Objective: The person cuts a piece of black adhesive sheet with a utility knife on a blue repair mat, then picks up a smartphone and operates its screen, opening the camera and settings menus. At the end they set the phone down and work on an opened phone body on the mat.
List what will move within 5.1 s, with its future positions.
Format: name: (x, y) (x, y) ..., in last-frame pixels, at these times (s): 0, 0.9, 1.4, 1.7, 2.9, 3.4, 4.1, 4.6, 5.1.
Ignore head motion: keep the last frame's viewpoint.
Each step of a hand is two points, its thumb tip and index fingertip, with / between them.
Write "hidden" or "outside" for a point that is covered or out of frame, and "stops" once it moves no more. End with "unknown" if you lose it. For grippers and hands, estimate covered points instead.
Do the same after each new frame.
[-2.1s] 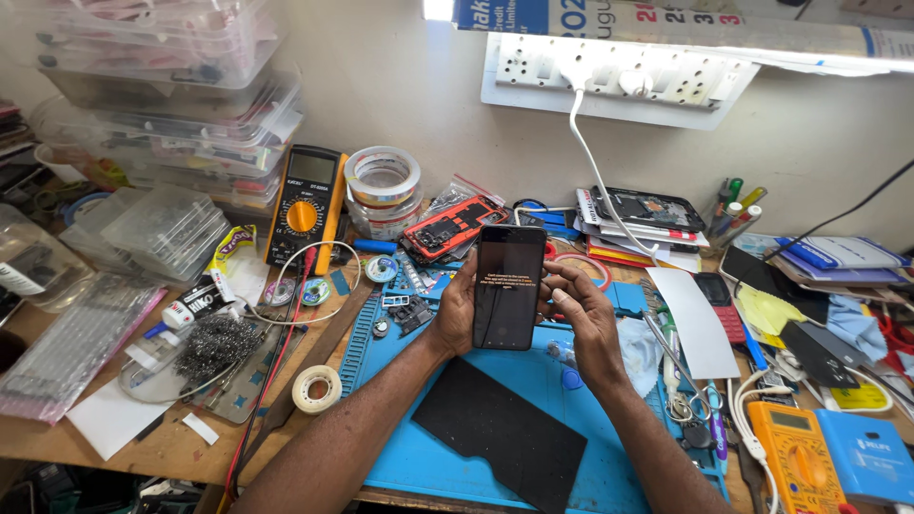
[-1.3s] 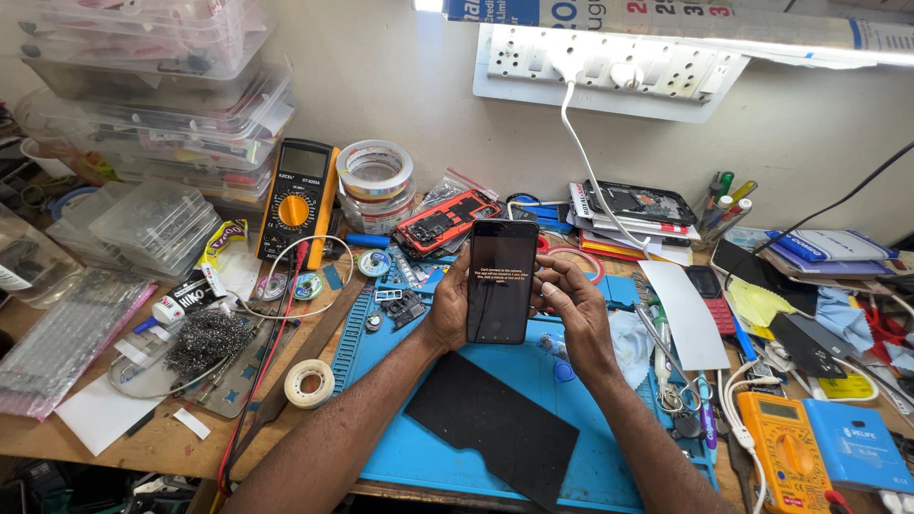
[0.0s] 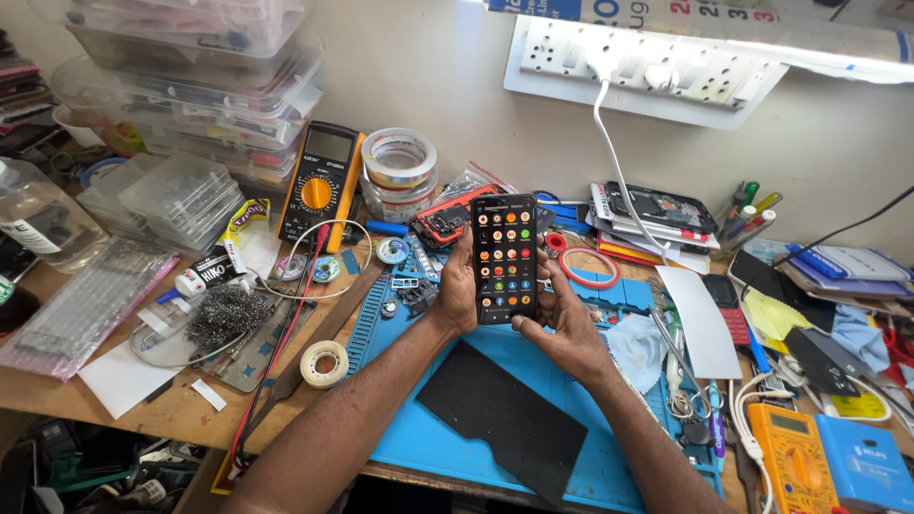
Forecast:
black smartphone with lit screen: (504, 258) (501, 257) (518, 286) (517, 282) (522, 280) (524, 276) (517, 259) (522, 270) (520, 269)
left hand: (464, 224)/(533, 234) (463, 222)/(528, 232) (490, 246)/(540, 256) (487, 242)/(544, 252) (491, 244)/(545, 254) (493, 237)/(553, 249) (477, 224)/(546, 240) (484, 232)/(544, 242) (487, 236)/(546, 238)
right hand: (515, 321)/(538, 249) (536, 307)/(536, 268) (545, 291)/(551, 257) (559, 284)/(570, 245) (559, 284)/(573, 245) unknown

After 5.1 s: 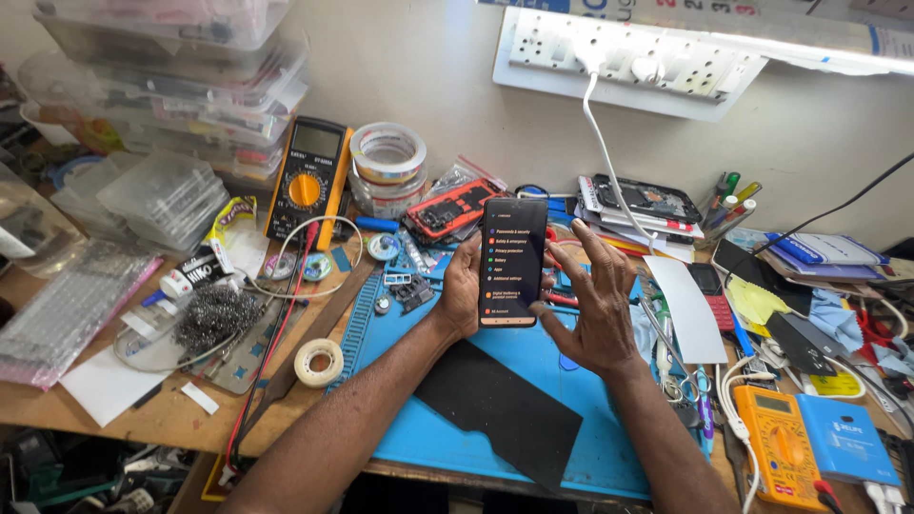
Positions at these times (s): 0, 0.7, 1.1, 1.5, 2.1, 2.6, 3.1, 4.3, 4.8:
left hand: (477, 231)/(536, 232) (461, 224)/(532, 232) (467, 227)/(532, 236) (478, 237)/(533, 248) (477, 232)/(543, 248) (478, 237)/(540, 251) (471, 234)/(535, 244) stops
right hand: (528, 312)/(552, 248) (514, 324)/(555, 241) (502, 335)/(522, 267) (497, 329)/(522, 257) (523, 311)/(557, 247) (516, 314)/(544, 252) (514, 336)/(527, 286) (524, 341)/(529, 275) (545, 327)/(537, 262)

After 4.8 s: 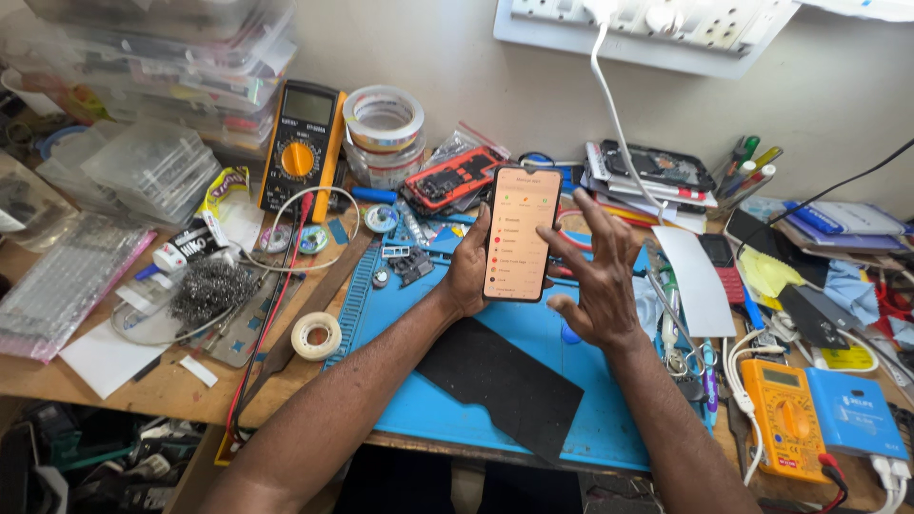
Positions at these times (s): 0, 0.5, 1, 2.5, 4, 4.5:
right hand: (547, 301)/(540, 234) (545, 306)/(532, 248) (532, 321)/(524, 269) (541, 303)/(530, 246) (523, 306)/(525, 247) (549, 294)/(560, 224)

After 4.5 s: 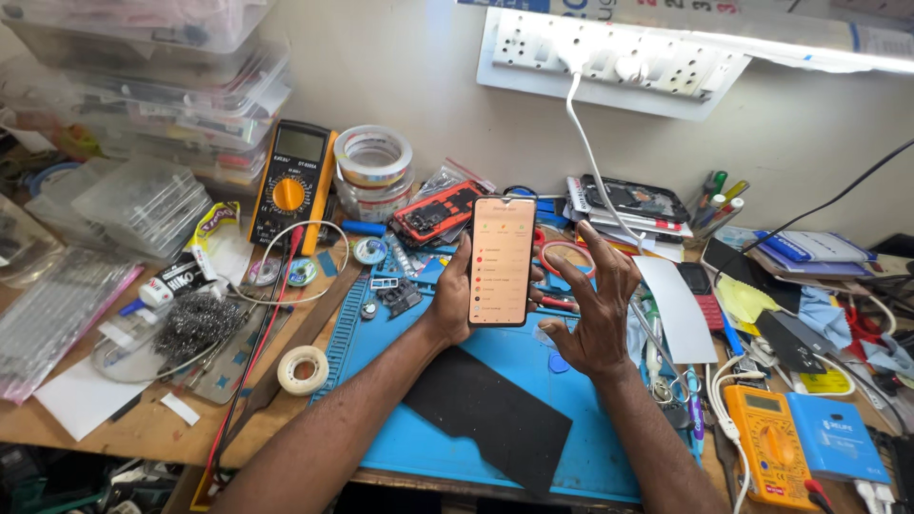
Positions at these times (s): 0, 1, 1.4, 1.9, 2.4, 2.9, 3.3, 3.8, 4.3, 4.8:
left hand: (459, 231)/(528, 242) (458, 234)/(525, 244) (449, 227)/(515, 236) (447, 225)/(516, 231) (450, 227)/(513, 231) (448, 227)/(515, 233) stops
right hand: (536, 323)/(545, 254) (511, 310)/(536, 247) (502, 350)/(513, 306) (501, 354)/(510, 307) (514, 340)/(519, 286) (500, 349)/(505, 299) (491, 349)/(494, 289) (499, 347)/(508, 300) (500, 346)/(510, 303) (534, 311)/(544, 263)

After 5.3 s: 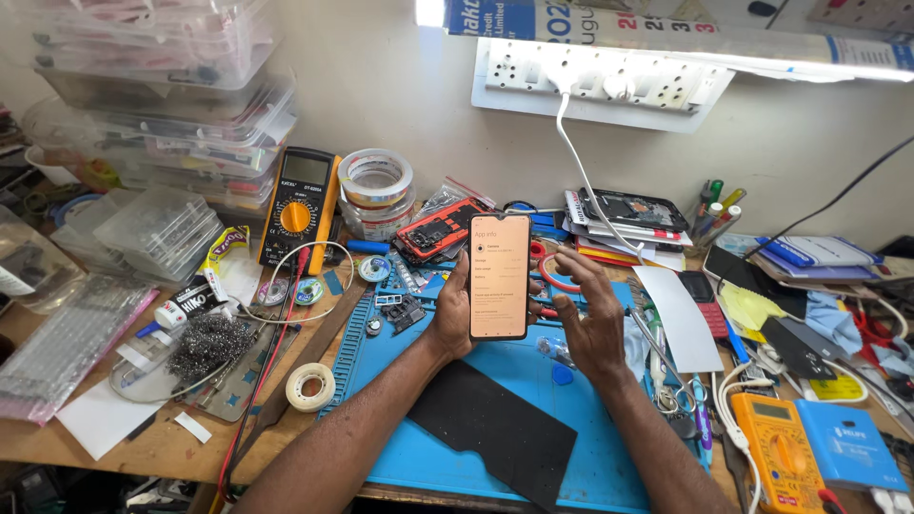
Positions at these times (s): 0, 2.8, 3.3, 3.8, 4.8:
black smartphone with lit screen: (498, 277) (481, 297) (471, 304) (484, 300) (494, 279)
left hand: (461, 250)/(525, 259) (443, 266)/(511, 287) (436, 269)/(501, 286) (449, 268)/(513, 285) (455, 255)/(513, 259)

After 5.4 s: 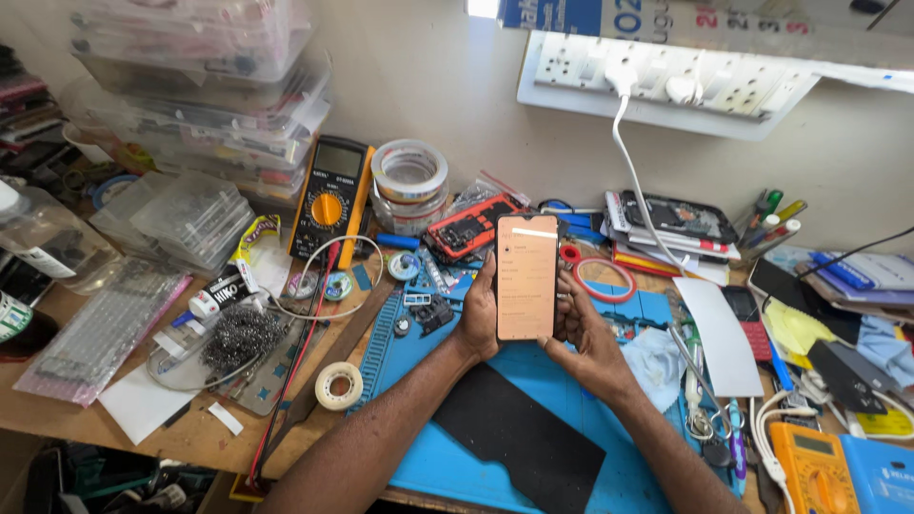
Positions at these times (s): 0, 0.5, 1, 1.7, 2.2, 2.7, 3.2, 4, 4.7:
right hand: (541, 342)/(561, 272) (536, 340)/(560, 270) (543, 341)/(564, 271) (541, 338)/(560, 270) (574, 308)/(581, 259) (544, 337)/(559, 269) (536, 344)/(551, 274) (560, 324)/(577, 259) (568, 316)/(571, 279)

